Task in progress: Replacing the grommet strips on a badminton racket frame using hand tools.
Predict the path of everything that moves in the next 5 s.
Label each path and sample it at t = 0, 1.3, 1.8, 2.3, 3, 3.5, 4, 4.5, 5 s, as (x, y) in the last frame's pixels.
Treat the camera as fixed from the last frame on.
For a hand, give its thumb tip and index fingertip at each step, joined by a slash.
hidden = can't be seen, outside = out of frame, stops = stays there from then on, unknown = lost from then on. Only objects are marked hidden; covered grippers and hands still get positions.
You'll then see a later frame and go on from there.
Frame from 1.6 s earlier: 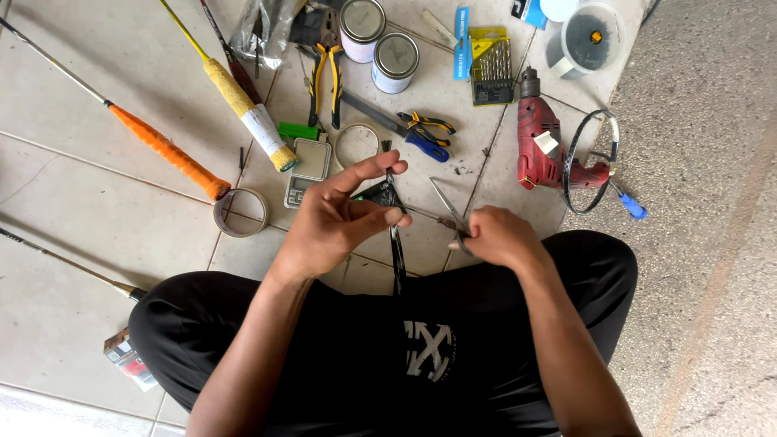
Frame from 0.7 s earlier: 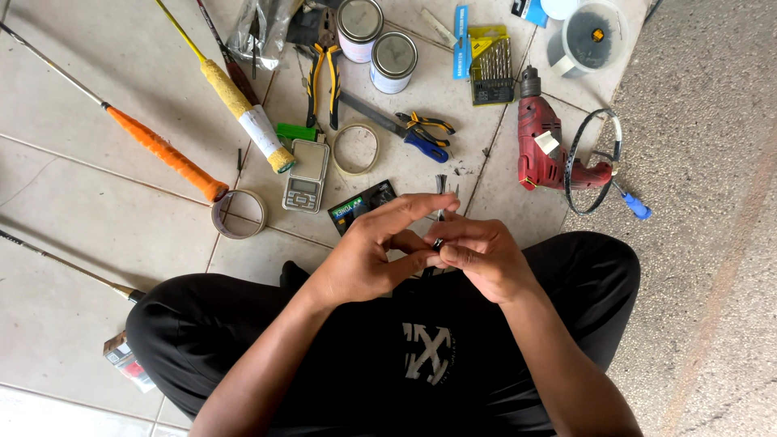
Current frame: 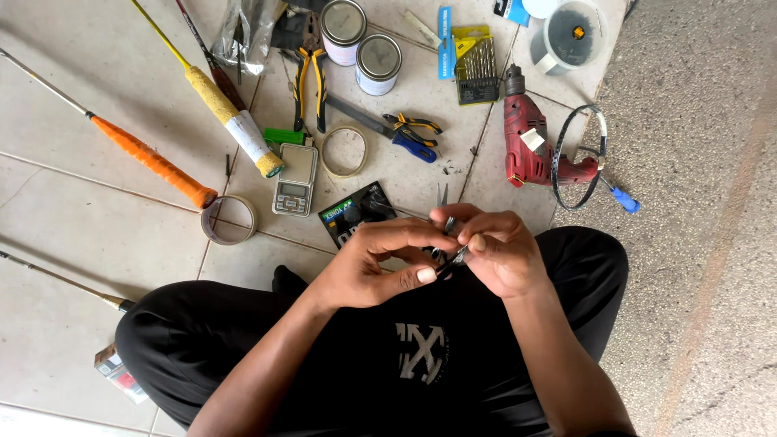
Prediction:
thin glossy black strip bundle: (454, 259) (449, 255) (445, 251) (437, 246) (442, 246) (441, 242) (448, 268) (447, 265) (454, 253)
left hand: (437, 271)/(453, 241) (446, 246)/(457, 242) (443, 240)/(452, 240) (436, 231)/(445, 221) (442, 239)/(451, 235) (445, 242)/(452, 250) (456, 269)/(464, 269) (451, 256)/(467, 259) (431, 254)/(452, 248)
right hand: (474, 243)/(463, 245) (475, 242)/(463, 236) (463, 232)/(458, 221) (451, 225)/(448, 214) (449, 227)/(445, 217) (459, 243)/(437, 219) (456, 261)/(440, 253) (463, 246)/(452, 243) (471, 236)/(457, 234)

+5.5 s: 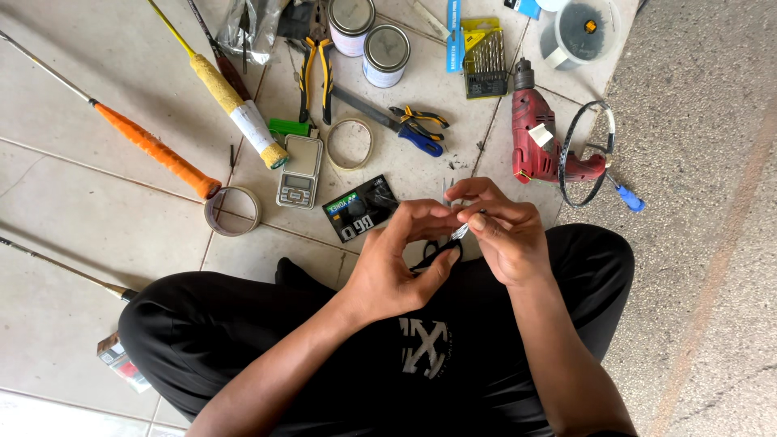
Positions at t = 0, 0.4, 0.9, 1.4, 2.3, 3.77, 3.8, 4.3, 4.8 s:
black-handled scissors: (443, 231) (443, 231) (443, 231) (443, 231) (443, 231) (443, 231) (443, 231) (445, 225) (473, 203)
thin glossy black strip bundle: (456, 237) (458, 231) (473, 226) (477, 220) (472, 214) (455, 229) (452, 229) (413, 234) (391, 231)
left hand: (458, 254)/(451, 208) (441, 225)/(427, 201) (445, 211)/(453, 193) (473, 212)/(477, 204) (483, 38)/outside (466, 224)/(456, 190) (466, 226)/(455, 193) (423, 217)/(433, 207) (401, 213)/(406, 198)
right hand: (472, 220)/(460, 216) (480, 209)/(468, 206) (492, 204)/(480, 198) (487, 205)/(478, 199) (494, 182)/(484, 177) (492, 182)/(483, 180) (502, 177)/(491, 172) (432, 249)/(466, 253) (480, 245)/(482, 244)

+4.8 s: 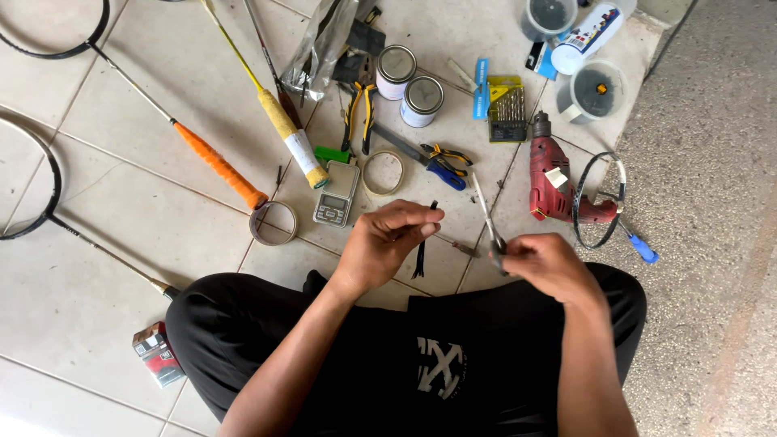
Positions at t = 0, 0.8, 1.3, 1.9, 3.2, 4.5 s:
black-handled scissors: (493, 231) (501, 273) (485, 279) (483, 279) (464, 272) hidden
thin glossy black strip bundle: (422, 243) (424, 246) (445, 257) (447, 259) (420, 248) (442, 258)
left hand: (432, 228)/(438, 215) (434, 248)/(443, 215) (449, 270)/(463, 238) (451, 273)/(466, 241) (426, 247)/(434, 206) (446, 270)/(461, 220)
right hand: (499, 268)/(500, 267) (517, 316)/(515, 293) (506, 313)/(504, 295) (500, 315)/(512, 294) (480, 290)/(490, 277) (461, 266)/(443, 250)

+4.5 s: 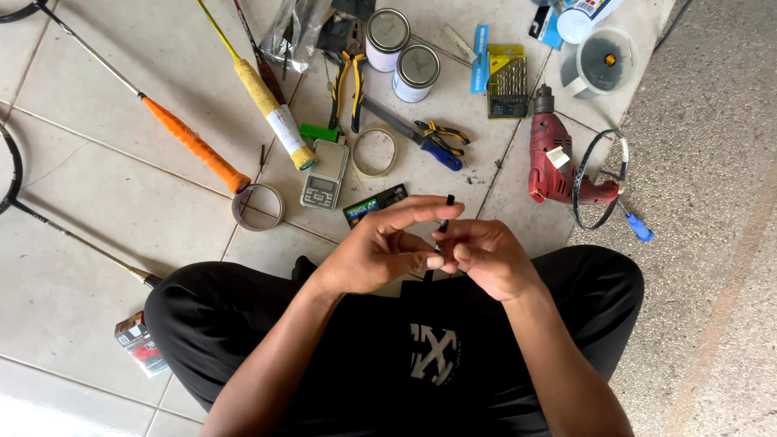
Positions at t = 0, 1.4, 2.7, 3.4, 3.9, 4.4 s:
thin glossy black strip bundle: (437, 248) (455, 258) (446, 249) (443, 248) (440, 258) (458, 247)
left hand: (441, 263)/(457, 209) (451, 253)/(461, 246) (456, 230)/(465, 226) (458, 229)/(464, 235) (462, 240)/(470, 246) (459, 241)/(455, 202)
right hand: (457, 255)/(438, 237) (471, 244)/(463, 240) (467, 230)/(463, 222) (462, 229)/(455, 215) (462, 241)/(453, 230) (478, 221)/(477, 216)

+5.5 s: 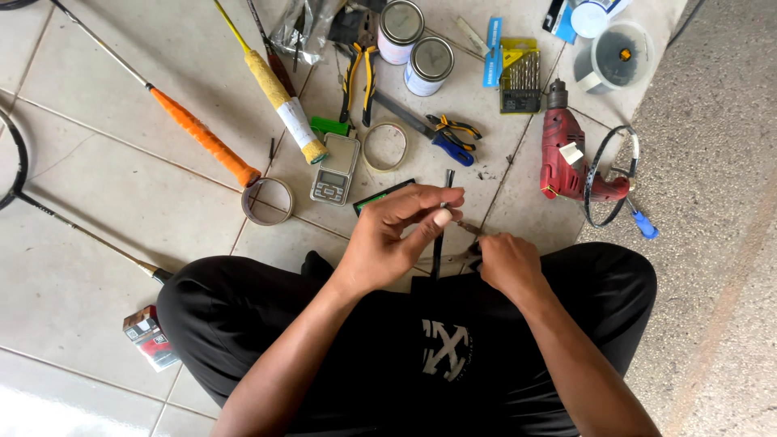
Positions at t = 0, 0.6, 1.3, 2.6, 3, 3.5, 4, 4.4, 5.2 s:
black-handled scissors: (467, 255) (463, 264) (458, 262) (491, 259) (491, 258) (493, 260) (493, 260) (477, 263) (468, 260)
thin glossy black strip bundle: (439, 233) (436, 225) (406, 204) (449, 263) (449, 262) (445, 264) (442, 268) (434, 239) (442, 238)
left hand: (449, 215)/(460, 199) (442, 222)/(450, 182) (412, 191)/(412, 151) (460, 263)/(475, 228) (461, 267)/(476, 231) (456, 267)/(473, 234) (455, 269)/(473, 232) (443, 241)/(454, 192) (451, 245)/(461, 186)
right hand: (487, 258)/(484, 250) (484, 248)/(487, 250) (475, 266)/(479, 260) (505, 304)/(494, 274) (498, 306)/(495, 278) (505, 302)/(511, 278) (507, 302)/(519, 281) (485, 283)/(496, 263) (446, 234)/(435, 225)

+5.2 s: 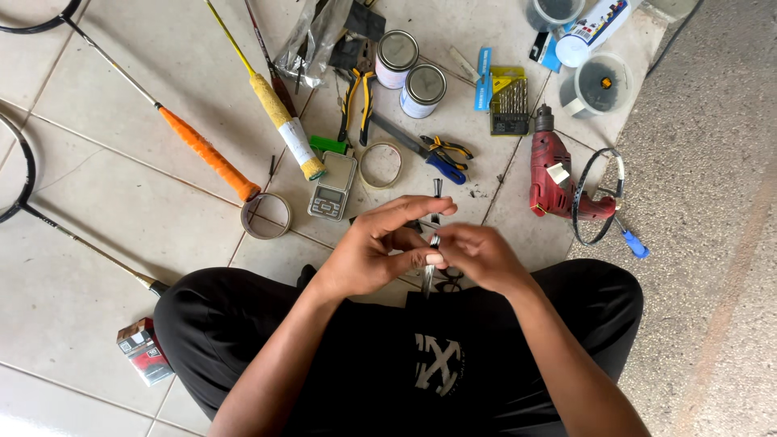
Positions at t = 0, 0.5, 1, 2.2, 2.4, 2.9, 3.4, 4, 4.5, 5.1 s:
thin glossy black strip bundle: (432, 252) (432, 274) (469, 271) (463, 265) (448, 254) (452, 254) (451, 265) (452, 266) (461, 258) (451, 251)
left hand: (440, 258)/(448, 202) (438, 276)/(451, 216) (453, 263)/(472, 240) (456, 243)/(464, 243) (461, 238)/(469, 233) (461, 241)/(469, 240) (462, 246)/(471, 254) (461, 249)/(470, 254) (463, 258)/(478, 250) (456, 246)/(458, 237)
right hand: (437, 249)/(427, 241) (441, 257)/(432, 247) (499, 246)/(485, 246) (481, 251)/(472, 245) (469, 238)/(465, 230) (464, 234)/(461, 220) (475, 245)/(452, 223) (481, 243)/(454, 225) (488, 229)/(477, 224) (461, 227)/(457, 222)

